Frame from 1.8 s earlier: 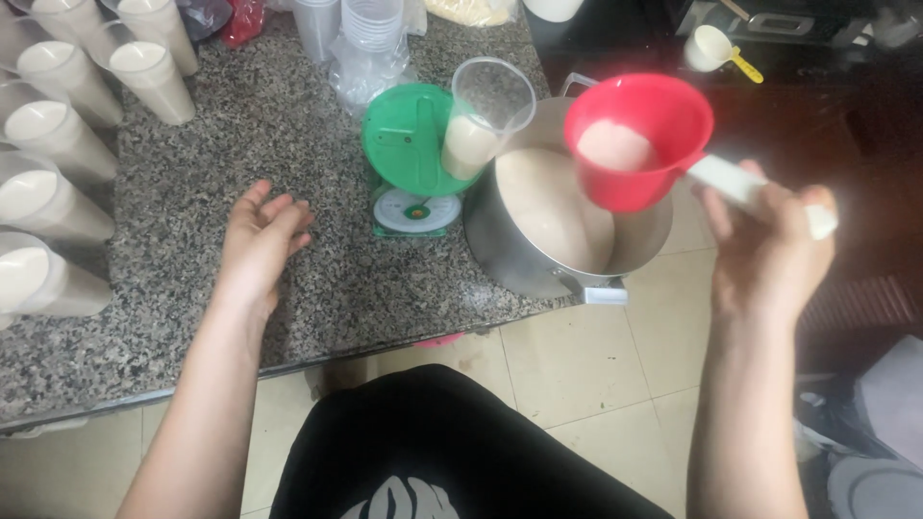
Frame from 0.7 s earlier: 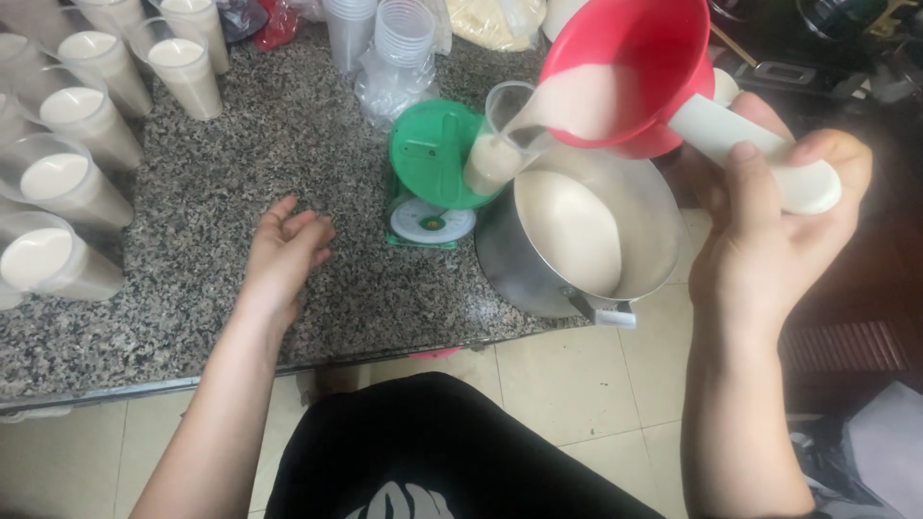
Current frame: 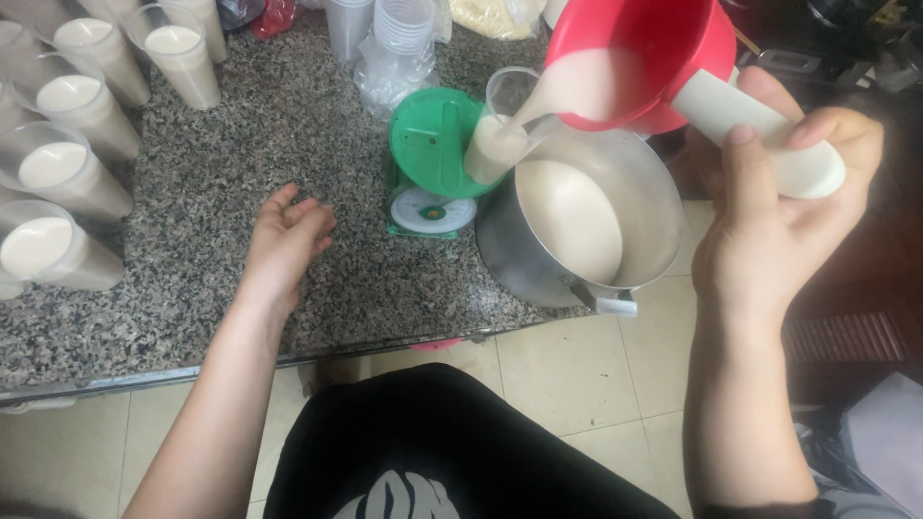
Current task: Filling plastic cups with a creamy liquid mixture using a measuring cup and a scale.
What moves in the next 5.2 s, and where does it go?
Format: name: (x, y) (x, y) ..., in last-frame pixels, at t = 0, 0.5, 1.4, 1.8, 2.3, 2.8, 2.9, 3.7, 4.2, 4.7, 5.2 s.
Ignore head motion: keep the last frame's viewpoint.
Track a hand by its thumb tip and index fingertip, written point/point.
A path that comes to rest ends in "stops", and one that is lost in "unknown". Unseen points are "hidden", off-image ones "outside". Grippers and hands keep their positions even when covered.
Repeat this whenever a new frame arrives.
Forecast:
red measuring scoop with white handle: (639, 58) (641, 62) (642, 61) (638, 63) (647, 71) (667, 177) (663, 194) (633, 178) (619, 175) (611, 190) (605, 192)
clear plastic cup: (505, 127) (505, 127) (505, 127) (505, 127) (505, 127) (530, 115) (534, 120) (226, 116) (198, 125) (186, 121) (186, 121)
clear plastic cup: hidden hidden hidden hidden hidden hidden hidden hidden hidden (399, 19) (427, 22)
left hand: (324, 210)/(293, 188) (319, 211)/(287, 190) (296, 196)/(265, 175) (294, 196)/(260, 176) (327, 188)/(293, 164) (543, 153)/(519, 22) (544, 156)/(531, 23) (244, 129)/(169, 12) (217, 144)/(131, 43) (383, 66)/(364, 3) (431, 56)/outside
right hand: (740, 136)/(801, 135) (736, 138)/(793, 141) (723, 134)/(773, 140) (718, 135)/(773, 141) (796, 138)/(836, 142) (792, 242)/(798, 250) (780, 253)/(792, 261) (688, 233)/(683, 219) (644, 217)/(644, 208) (699, 245)/(689, 241) (689, 248)/(702, 254)

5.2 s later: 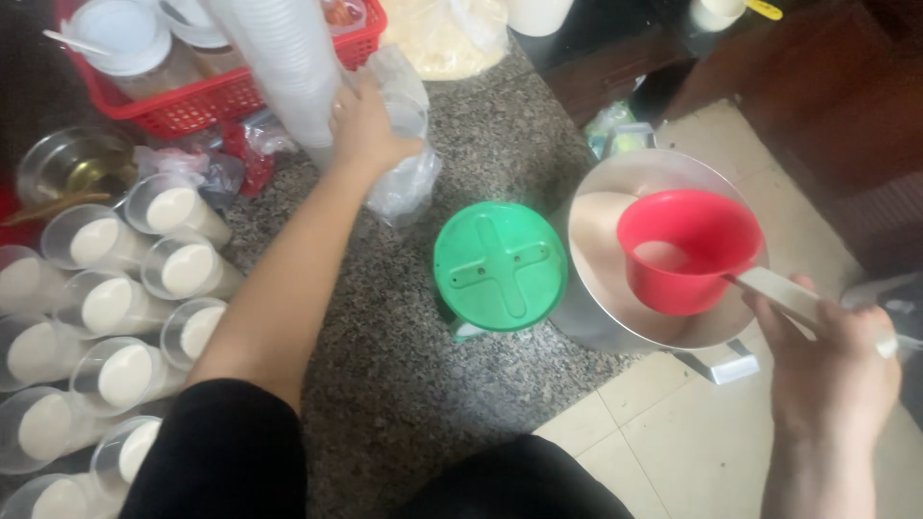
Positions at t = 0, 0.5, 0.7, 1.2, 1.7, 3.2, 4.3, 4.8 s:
red measuring scoop with white handle: (687, 249) (663, 242) (649, 250) (687, 264) (855, 181) (830, 224) (853, 222) (858, 229)
clear plastic cup: (401, 118) (516, 175) (558, 245) (634, 266) (622, 240) (618, 291) stops
left hand: (417, 145)/(364, 69) (525, 212)/(458, 76) (566, 276)/(497, 146) (626, 274)/(569, 173) (609, 259)/(527, 181) (425, 367)/(351, 354) (411, 377)/(341, 370) (412, 378)/(344, 370)
right hand: (828, 308)/(848, 312) (686, 269)/(692, 265) (660, 279)/(669, 284) (821, 287)/(832, 284) outside outside outside outside

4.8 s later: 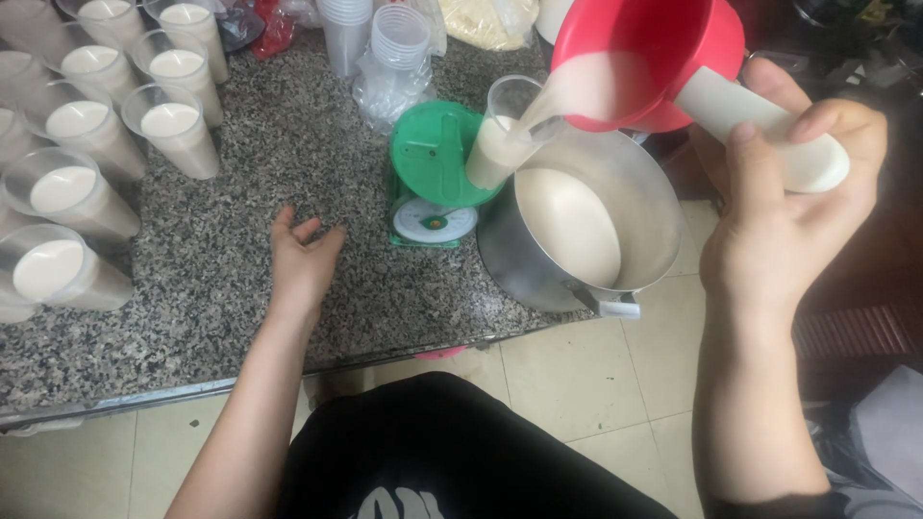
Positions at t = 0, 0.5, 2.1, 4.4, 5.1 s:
red measuring scoop with white handle: (645, 55) (640, 57) (658, 73) (637, 170) (632, 185)
clear plastic cup: hidden hidden hidden (428, 44) (450, 49)
left hand: (339, 231)/(285, 209) (340, 234)/(284, 213) (441, 191)/(374, 124) (439, 65)/(412, 4) (449, 78)/outside
right hand: (745, 132)/(799, 131) (732, 129)/(780, 130) (810, 150)/(846, 155) (705, 222)/(696, 215) (713, 241)/(730, 248)

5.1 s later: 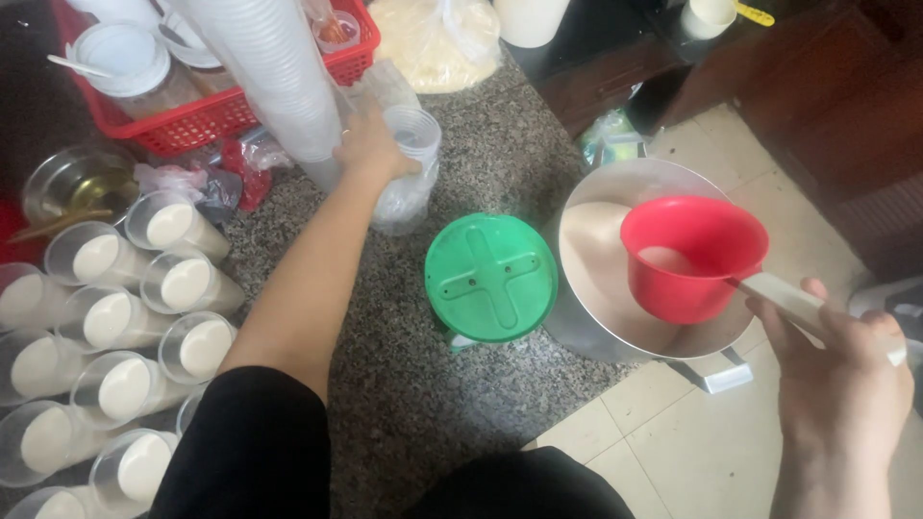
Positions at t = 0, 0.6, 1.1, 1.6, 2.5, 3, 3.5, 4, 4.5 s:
red measuring scoop with white handle: (692, 257) (693, 256) (686, 260) (654, 265) (673, 265) (817, 155) (732, 207) (743, 212) (748, 230)
clear plastic cup: (411, 137) (387, 149) (384, 85) (526, 264) (575, 266) (550, 254) (549, 248) (540, 262) (540, 262)
left hand: (423, 169)/(360, 92) (408, 175)/(357, 110) (404, 120)/(346, 12) (545, 293)/(485, 178) (589, 292)/(508, 210) (556, 296)/(486, 234) (550, 289)/(497, 240) (523, 327)/(467, 276) (392, 394)/(332, 369)
right hand: (829, 318)/(858, 326) (839, 312)/(859, 327) (828, 311)/(854, 313) (675, 281)/(678, 284) (823, 302)/(843, 294) outside outside outside outside

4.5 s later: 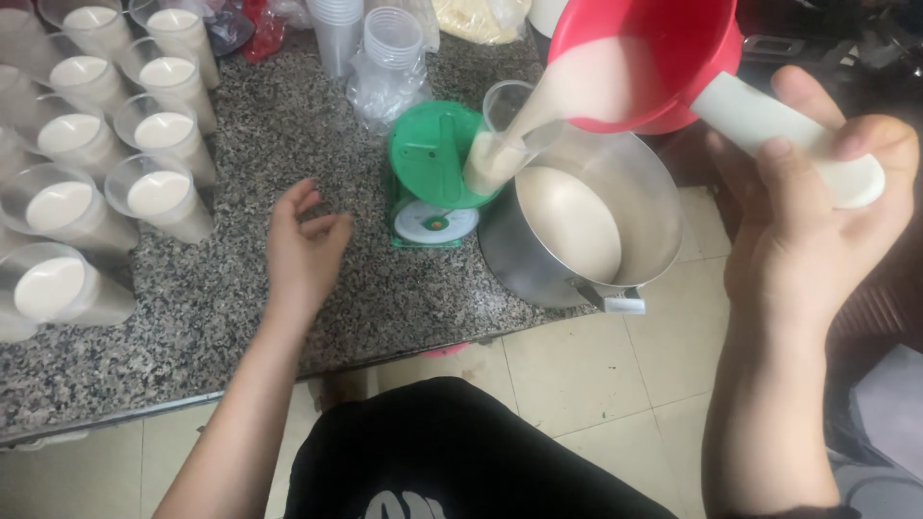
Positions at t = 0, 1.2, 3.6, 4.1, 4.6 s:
red measuring scoop with white handle: (643, 58) (633, 75) hidden hidden (654, 186)
clear plastic cup: (505, 138) (505, 138) (180, 277) (171, 266) (172, 262)
left hand: (347, 220)/(306, 181) (298, 248)/(255, 217) (216, 295)/(108, 208) (203, 290)/(101, 203) (329, 131)/(313, 102)
right hand: (777, 153)/(838, 141) (746, 155)/(807, 148) unknown

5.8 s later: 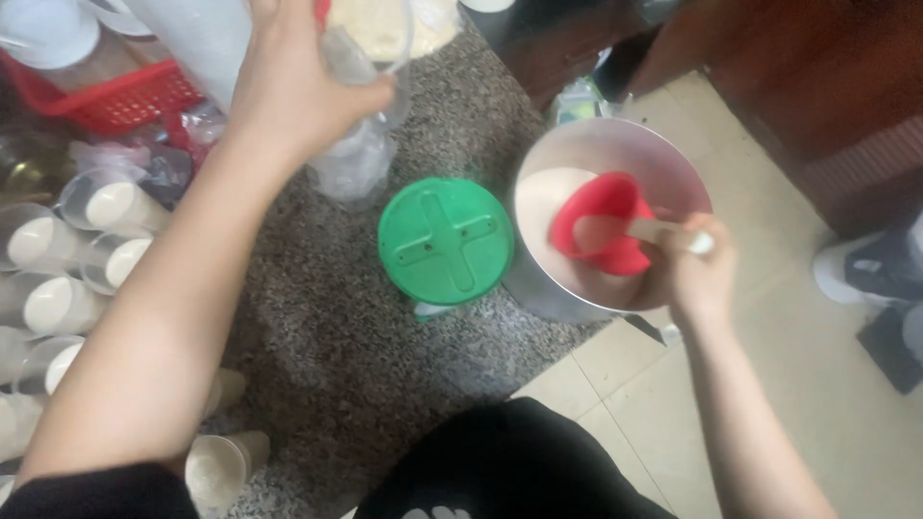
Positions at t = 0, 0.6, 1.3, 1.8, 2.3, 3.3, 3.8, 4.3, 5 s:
red measuring scoop with white handle: (601, 223) (555, 232) (720, 132) (670, 113) (658, 118) (673, 116) (677, 138) (675, 154) (676, 164)
clear plastic cup: (368, 50) (481, 203) (524, 203) (523, 199) (519, 201) (522, 197) (525, 199) (527, 202) (532, 203)
left hand: (382, 90)/outside (487, 246)/(448, 125) (534, 239)/(493, 127) (537, 235)/(477, 127) (535, 237)/(470, 129) (519, 242)/(456, 141) (517, 246)/(450, 147) (519, 251)/(452, 152) (523, 248)/(457, 146)
right hand: (666, 232)/(678, 226) (617, 256)/(628, 247) (902, 237)/outside (902, 231)/outside (859, 233)/outside (868, 226)/outside (874, 233)/outside (858, 241)/outside (857, 252)/outside

